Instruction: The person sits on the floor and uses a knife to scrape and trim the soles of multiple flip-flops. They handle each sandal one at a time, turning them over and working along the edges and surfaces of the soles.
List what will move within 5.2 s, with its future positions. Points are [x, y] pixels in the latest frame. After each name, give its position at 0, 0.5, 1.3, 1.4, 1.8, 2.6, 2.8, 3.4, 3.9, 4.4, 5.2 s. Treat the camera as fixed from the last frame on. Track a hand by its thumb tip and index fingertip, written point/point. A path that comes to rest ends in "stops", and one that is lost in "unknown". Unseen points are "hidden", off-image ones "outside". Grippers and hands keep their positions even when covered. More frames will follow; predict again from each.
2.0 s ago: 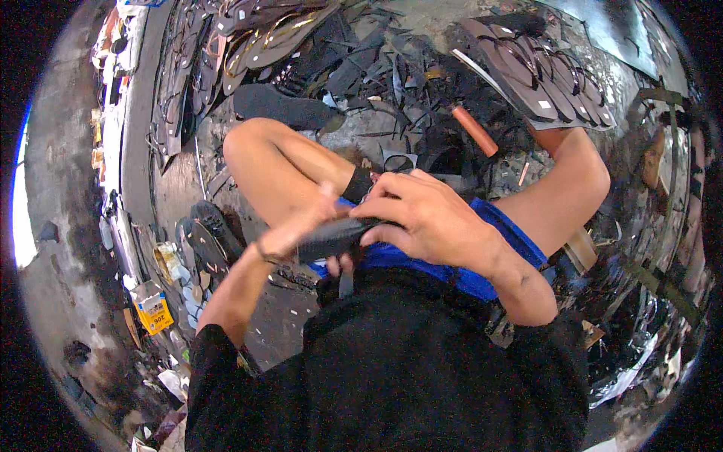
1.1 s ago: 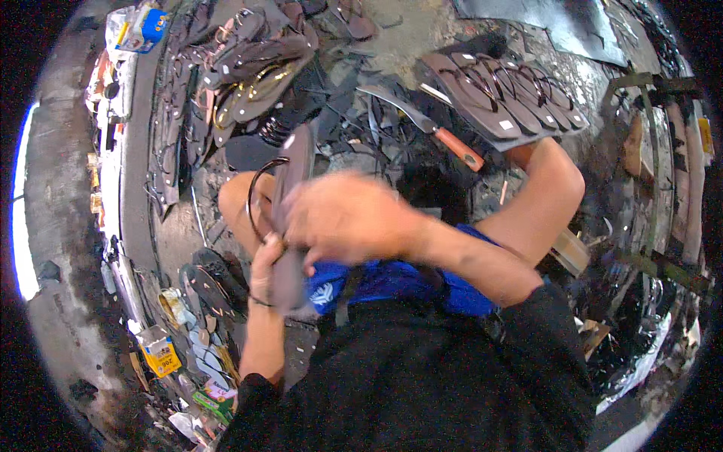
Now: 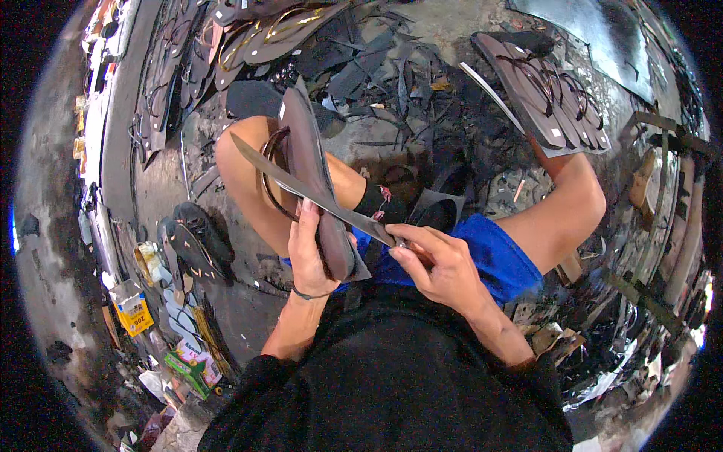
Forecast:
long knife with orange handle: [342, 212] [375, 72] [343, 229] [344, 200] [402, 169] [372, 275] [348, 270] [451, 153] [447, 235] [391, 168] [398, 67]
brown flip-flop: [313, 183] [335, 197] [313, 260] [318, 258] [270, 205] [341, 317] [347, 327] [325, 150] [329, 175] [322, 191] [362, 223]
left hand: [302, 201]/[333, 210] [354, 235]/[347, 211] [256, 179]/[270, 160] [277, 178]/[283, 162] [250, 154]/[257, 124] [359, 313]/[356, 269] [374, 326]/[379, 274] [293, 141]/[326, 110] [325, 170]/[346, 151] [316, 202]/[344, 189] [348, 257]/[352, 227]
right hand: [396, 254]/[395, 229] [371, 130]/[385, 121] [403, 271]/[405, 245] [398, 247]/[399, 219] [450, 238]/[452, 212] [454, 316]/[450, 281] [428, 296]/[411, 250] [453, 235]/[446, 177] [449, 274]/[459, 249] [414, 224]/[416, 196] [371, 151]/[378, 140]

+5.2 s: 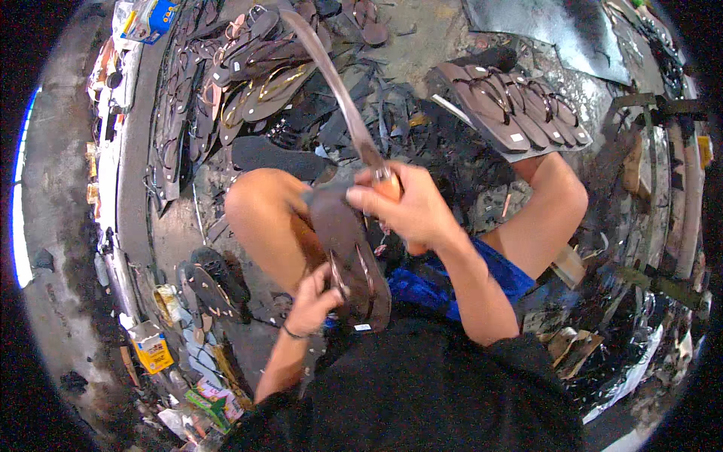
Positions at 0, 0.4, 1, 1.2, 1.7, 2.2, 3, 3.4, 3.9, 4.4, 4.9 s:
long knife with orange handle: [356, 124] [358, 263] [345, 257] [334, 251] [278, 186] [389, 217] [375, 202] [516, 189] [464, 167] [447, 138] [409, 101]
brown flip-flop: [352, 258] [299, 283] [325, 301] [335, 309] [274, 219] [321, 201] [296, 214] hidden hidden hidden hidden
brown flip-flop: [483, 112] [483, 112] [483, 112] [483, 112] [483, 112] [483, 112] [483, 112] [472, 111] [430, 97] [428, 114] [401, 128]
brown flip-flop: [515, 111] [515, 111] [515, 111] [515, 111] [515, 111] [515, 111] [515, 111] [503, 107] [481, 98] [483, 109] [491, 110]
rubber sheet with attached flip-flops: [524, 113] [524, 113] [524, 113] [524, 113] [524, 113] [524, 113] [524, 113] [517, 114] [510, 114] [512, 117] [520, 113]
left hand: [344, 288]/[347, 263] [261, 220]/[279, 208] [322, 276]/[326, 239] [342, 290]/[347, 238] [355, 345]/[338, 302] [318, 203]/[338, 183] [273, 234]/[306, 214] [495, 124]/[499, 133] [429, 103]/[430, 107] [425, 132]/[428, 134] [401, 159]/[403, 152]
right hand: [348, 195]/[357, 185] [414, 304]/[414, 280] [426, 287]/[421, 250] [411, 271]/[403, 238] [377, 237]/[360, 187] [432, 269]/[445, 244] [408, 251]/[409, 227] [487, 241]/[498, 219] [454, 223]/[464, 215] [445, 177]/[453, 182] [399, 107]/[412, 102]

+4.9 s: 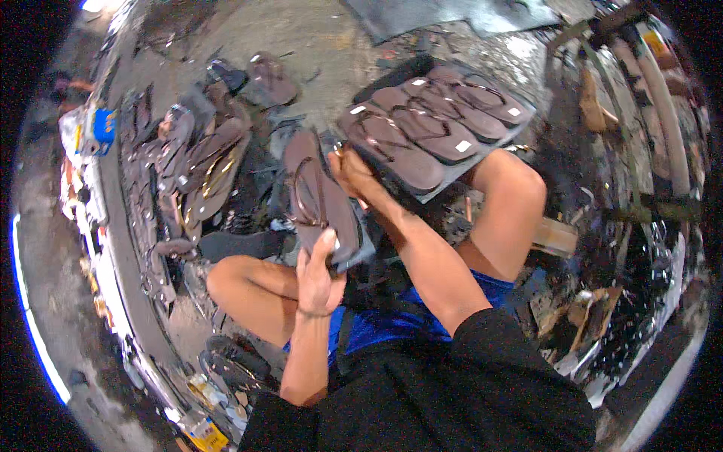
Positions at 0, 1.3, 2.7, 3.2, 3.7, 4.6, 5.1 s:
long knife with orange handle: [338, 147] [267, 309] [306, 222] [366, 286] [309, 305] [288, 304] [245, 208]
brown flip-flop: [321, 198] [301, 369] [264, 320] [267, 274] [287, 312] [285, 318] [288, 325]
left hand: [330, 228]/[335, 215] [251, 333]/[255, 310] [357, 406]/[340, 377] [258, 283]/[267, 268] [293, 329]/[303, 310] [279, 335]/[304, 325] [306, 344]/[312, 328]
right hand: [330, 158]/[342, 146] [326, 325]/[321, 304] [313, 296]/[325, 282] [423, 326]/[421, 304] [355, 328]/[352, 307] [336, 317]/[330, 298] [260, 224]/[269, 221]

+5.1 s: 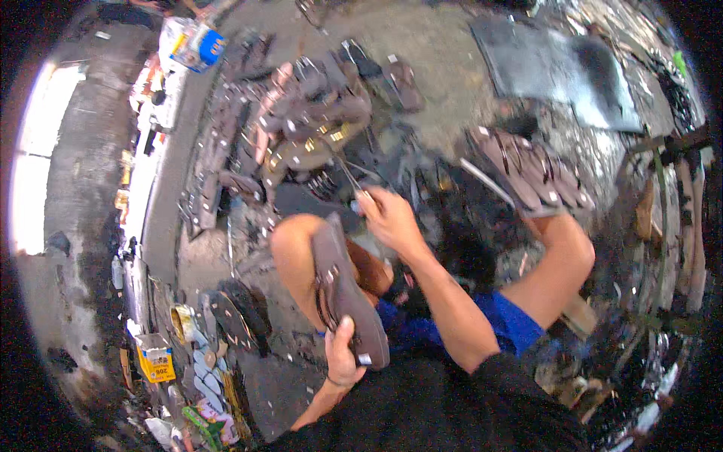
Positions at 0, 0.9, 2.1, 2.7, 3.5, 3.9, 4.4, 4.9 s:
long knife with orange handle: [348, 177] [374, 309] [445, 266] [398, 307] [527, 235] [485, 244] [470, 196] hidden
brown flip-flop: [345, 294] [335, 342] [358, 240] [350, 282] [362, 115] stops
brown flip-flop: [506, 169] [506, 169] [506, 169] [506, 169] [506, 169] [450, 158] [458, 175] [463, 185]
rubber sheet with attached flip-flops: [534, 172] [534, 172] [534, 172] [534, 172] [534, 172] [506, 175] [515, 181] [524, 174]
left hand: [350, 319]/[358, 308] [309, 283]/[330, 280] [373, 244]/[379, 230] [368, 306]/[376, 289] [498, 169]/[509, 175] [451, 159]/[455, 172] [461, 184]/[467, 195] [464, 190]/[474, 199]
right hand: [358, 196]/[361, 199] [424, 339]/[425, 314] [469, 322]/[479, 301] [431, 345]/[437, 327] [499, 286]/[508, 267] [474, 293]/[482, 281] [463, 243]/[471, 241] [450, 213]/[457, 207]

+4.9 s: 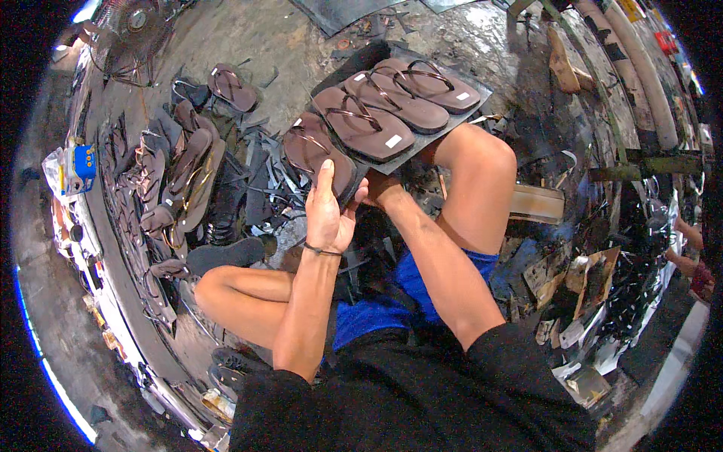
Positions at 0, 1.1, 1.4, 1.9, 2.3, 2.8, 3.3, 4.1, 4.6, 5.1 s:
long knife with orange handle: hidden [300, 318] [254, 281] [277, 294] [317, 339] [252, 279] [311, 351] [232, 278] [346, 313] [291, 289]
brown flip-flop: [321, 158] [264, 308] [259, 305] [285, 323] [283, 359] [236, 354] [290, 387] [258, 336] [276, 315] [285, 328]
left hand: [326, 162]/[345, 163] [268, 326]/[292, 320] [260, 321]/[287, 315] [231, 301]/[236, 288] [218, 332]/[234, 310] [205, 339]/[197, 300] [286, 379]/[277, 353] [253, 333]/[262, 306] [274, 313]/[283, 294] [285, 337]/[300, 322]
right hand: [345, 179]/[350, 168] [353, 333]/[340, 313] [308, 290]/[289, 274] [296, 303]/[285, 272] [373, 354]/[363, 336] [309, 297]/[293, 278] [373, 350]/[360, 328] [315, 328]/[287, 288] [397, 334]/[392, 313] [343, 310]/[335, 291]

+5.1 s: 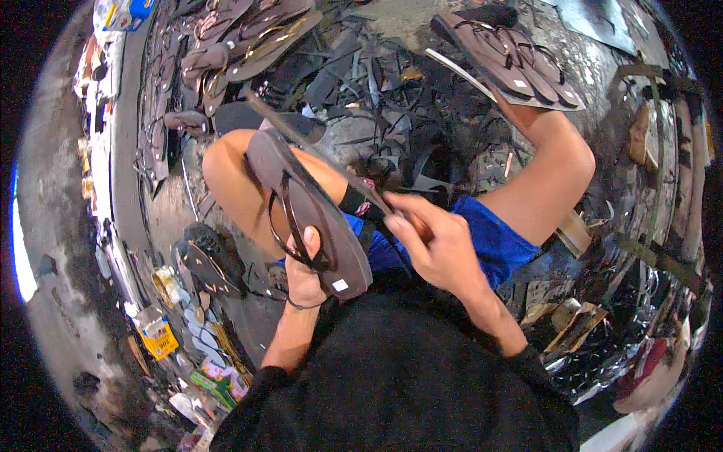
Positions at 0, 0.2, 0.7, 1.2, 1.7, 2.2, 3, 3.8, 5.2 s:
long knife with orange handle: [345, 173] [360, 242] [293, 151] [271, 127] [339, 237] [302, 225] [364, 162] [341, 208] [468, 111]
brown flip-flop: [307, 217] [308, 218] [308, 223] [307, 231] [287, 275] [310, 287] [291, 150] [290, 181] hidden
rubber sheet with attached flip-flops: [514, 64] [514, 64] [514, 64] [514, 64] [514, 64] [514, 64] [514, 64] [514, 64] [489, 68]
left hand: [304, 226]/[326, 218] [301, 233]/[320, 221] [302, 238]/[321, 230] [268, 177]/[276, 164] [249, 225]/[275, 209] [320, 252]/[334, 230] [286, 143]/[316, 135] [343, 217]/[304, 188] [435, 55]/[439, 60]
right hand: [392, 221]/[392, 197] [412, 279]/[412, 256] [327, 180]/[330, 162] [311, 178]/[337, 108] [405, 268]/[408, 240] [382, 243]/[374, 210] [409, 229]/[417, 200] [388, 249]/[396, 230] [456, 145]/[469, 147]

